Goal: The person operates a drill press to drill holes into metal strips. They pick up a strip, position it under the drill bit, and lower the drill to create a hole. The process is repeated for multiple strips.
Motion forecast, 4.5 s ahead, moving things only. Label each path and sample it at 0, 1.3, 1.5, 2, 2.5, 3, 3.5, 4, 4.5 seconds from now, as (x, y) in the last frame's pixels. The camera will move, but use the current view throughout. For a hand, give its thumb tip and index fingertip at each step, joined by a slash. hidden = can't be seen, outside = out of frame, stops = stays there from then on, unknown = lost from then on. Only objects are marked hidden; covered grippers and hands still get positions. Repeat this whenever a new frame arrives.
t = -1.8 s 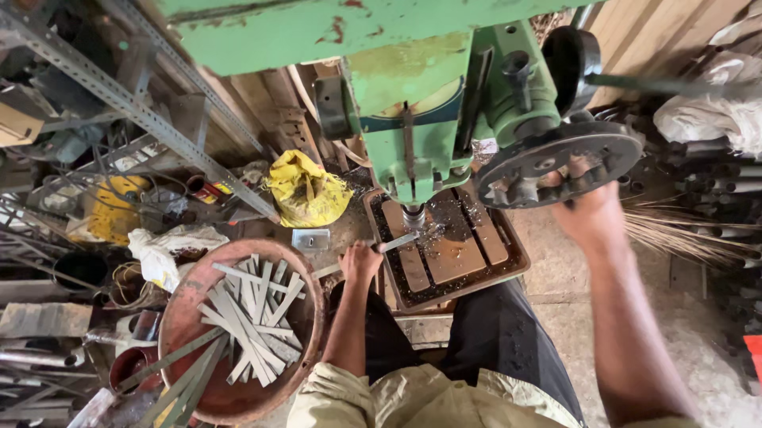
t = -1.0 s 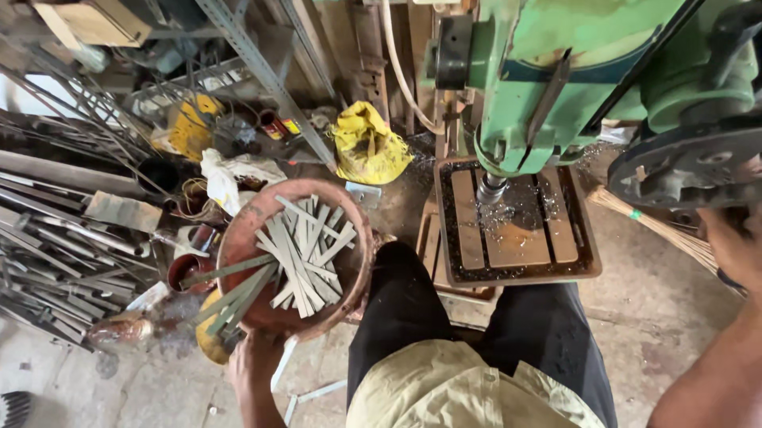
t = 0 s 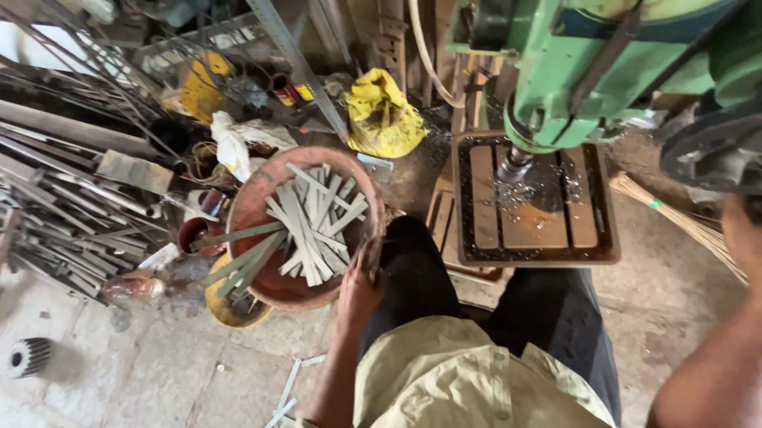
flat grey metal strip: hidden (291, 233) (298, 223) (437, 217) (434, 216) (429, 208) stops
left hand: (379, 276)/(376, 246) (299, 263)/(298, 257) (297, 258)/(297, 253) (443, 218)/(431, 211) (466, 206)/(441, 202) (460, 202)/(442, 200) stops
right hand: (729, 192)/(724, 196) (728, 188)/(750, 189) (725, 187)/(756, 176) (718, 192)/(740, 185) (732, 184)/outside (747, 206)/outside (743, 190)/(761, 164) (746, 190)/(754, 179) (742, 188)/outside

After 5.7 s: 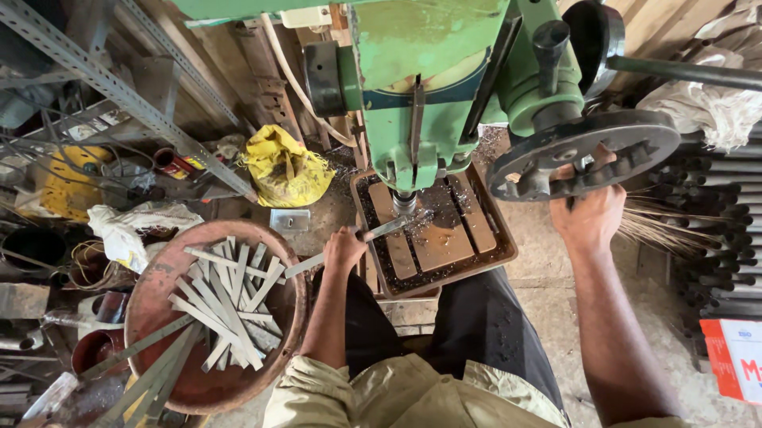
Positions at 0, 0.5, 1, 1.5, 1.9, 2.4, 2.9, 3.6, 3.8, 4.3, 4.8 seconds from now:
left hand: (367, 234)/(359, 231) (362, 235)/(353, 239) (362, 233)/(349, 239) (366, 231)/(350, 242) (368, 228)/(346, 238) (372, 228)/(351, 239) (353, 232)/(346, 243) (343, 238)/(308, 241) (343, 239)/(310, 244) (346, 237)/(326, 235) (348, 235)/(321, 236)
right hand: (562, 167)/(590, 146) (565, 164)/(574, 153) (562, 163)/(573, 153) (561, 160)/(574, 145) (560, 158)/(573, 146) (593, 182)/(596, 176) (585, 180)/(587, 168) (584, 177)/(589, 174) (585, 178)/(589, 170) (583, 179)/(587, 177) (570, 165)/(578, 155)

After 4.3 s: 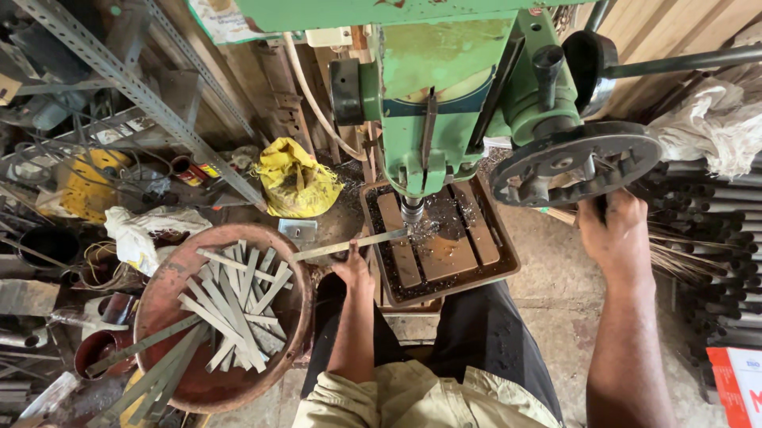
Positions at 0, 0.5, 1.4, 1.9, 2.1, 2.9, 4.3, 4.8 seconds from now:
flat grey metal strip: (350, 245) (353, 242) (357, 243) (353, 242) (354, 240) (354, 242) (353, 239) (340, 261)
left hand: (356, 243)/(336, 241) (357, 241)/(332, 240) (383, 234)/(370, 235) (380, 230)/(361, 238) (379, 230)/(360, 236) (382, 232)/(361, 240) (383, 232)/(364, 239) (358, 253)/(349, 254)
right hand: (585, 191)/(589, 190) (573, 177)/(581, 169) (571, 185)/(572, 182) (570, 181)/(567, 191) (574, 174)/(577, 180) (570, 180)/(564, 188) (565, 174)/(569, 171) (580, 195)/(584, 216)

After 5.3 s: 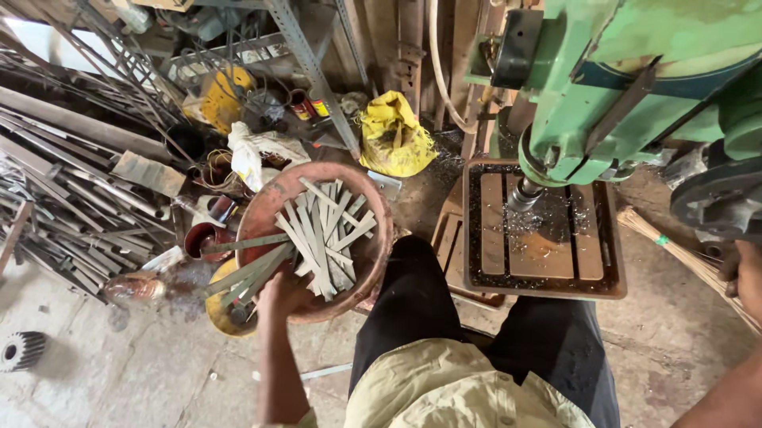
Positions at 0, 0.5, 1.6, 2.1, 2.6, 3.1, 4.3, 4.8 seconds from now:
flat grey metal strip: hidden (313, 260) (430, 226) stops
left hand: (314, 280)/(301, 281) (322, 259)/(314, 256) (456, 221)/(439, 223) (455, 223)/(442, 225) (450, 224)/(441, 224) (447, 225)/(447, 222) (451, 224)/(447, 222) (456, 221)/(438, 223)
right hand: (733, 230)/(711, 255) (710, 232)/(708, 250) (713, 238)/(716, 241) (737, 242)/(738, 260) (732, 242)/(725, 255) (732, 237)/(728, 253) (723, 220)/(732, 230) (719, 215)/(726, 227)

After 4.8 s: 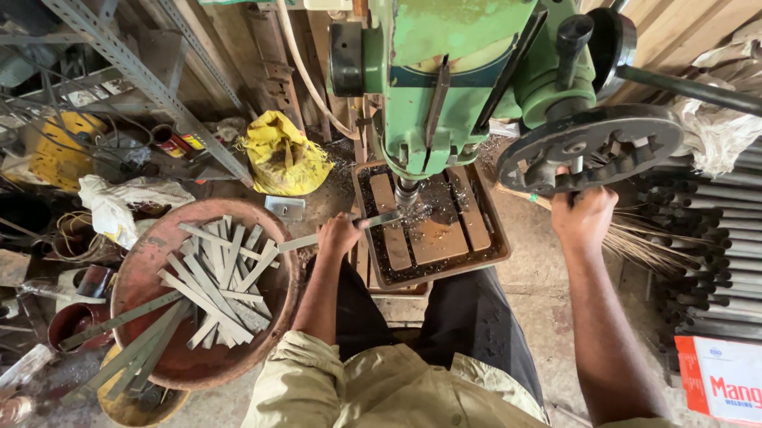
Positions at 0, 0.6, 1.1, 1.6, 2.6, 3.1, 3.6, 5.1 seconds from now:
left hand: (363, 222)/(347, 228) (367, 220)/(344, 225) (364, 221)/(345, 232) (364, 218)/(347, 227) (337, 229)/(313, 226) (331, 231)/(309, 232) (332, 229)/(308, 230) (366, 223)/(352, 224)
right hand: (561, 170)/(568, 179) (561, 181)/(568, 173) (554, 171)/(559, 165) (592, 187)/(585, 205) (584, 185)/(577, 216) (585, 184)/(577, 209) (583, 184)/(578, 207) (573, 181)/(568, 195)

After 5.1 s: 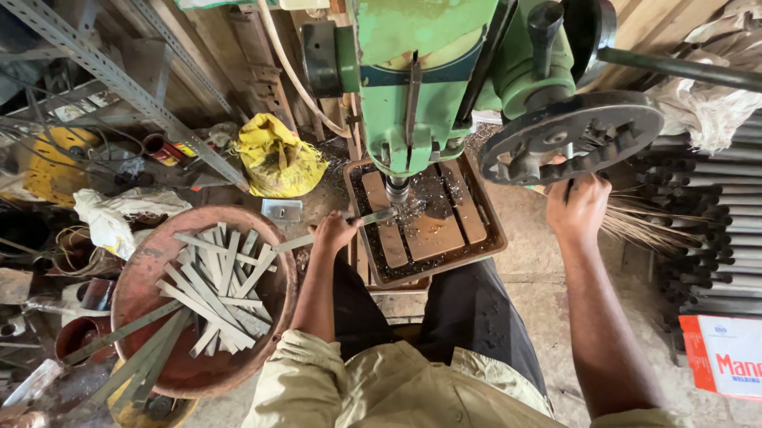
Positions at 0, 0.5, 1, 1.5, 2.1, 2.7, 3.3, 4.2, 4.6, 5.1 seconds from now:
flat grey metal strip: (335, 231) (338, 228) (336, 231) (337, 232) (336, 230) (339, 229) (272, 316) hidden hidden hidden
flat grey metal strip: hidden hidden hidden hidden hidden hidden hidden (207, 320) (154, 291) (336, 240)
black spoked drill press feed lever: (589, 42) (580, 34) (576, 43) (581, 43) (580, 42) (585, 42) (590, 38) (590, 36) (601, 31) (588, 40)
left hand: (362, 220)/(349, 223) (363, 219)/(352, 214) (361, 215)/(341, 224) (360, 217)/(342, 223) (356, 218)/(344, 225) (364, 217)/(346, 222) (286, 299)/(281, 302) (209, 319)/(193, 329) (173, 297)/(158, 294) (356, 237)/(335, 243)
right hand: (564, 167)/(560, 181) (564, 160)/(563, 153) (563, 160)/(561, 158) (561, 167)/(560, 158) (563, 168)/(562, 153) (562, 165)/(564, 165) (593, 190)/(587, 194) (581, 187)/(579, 188) (585, 188)/(577, 194) (583, 179)/(575, 193)

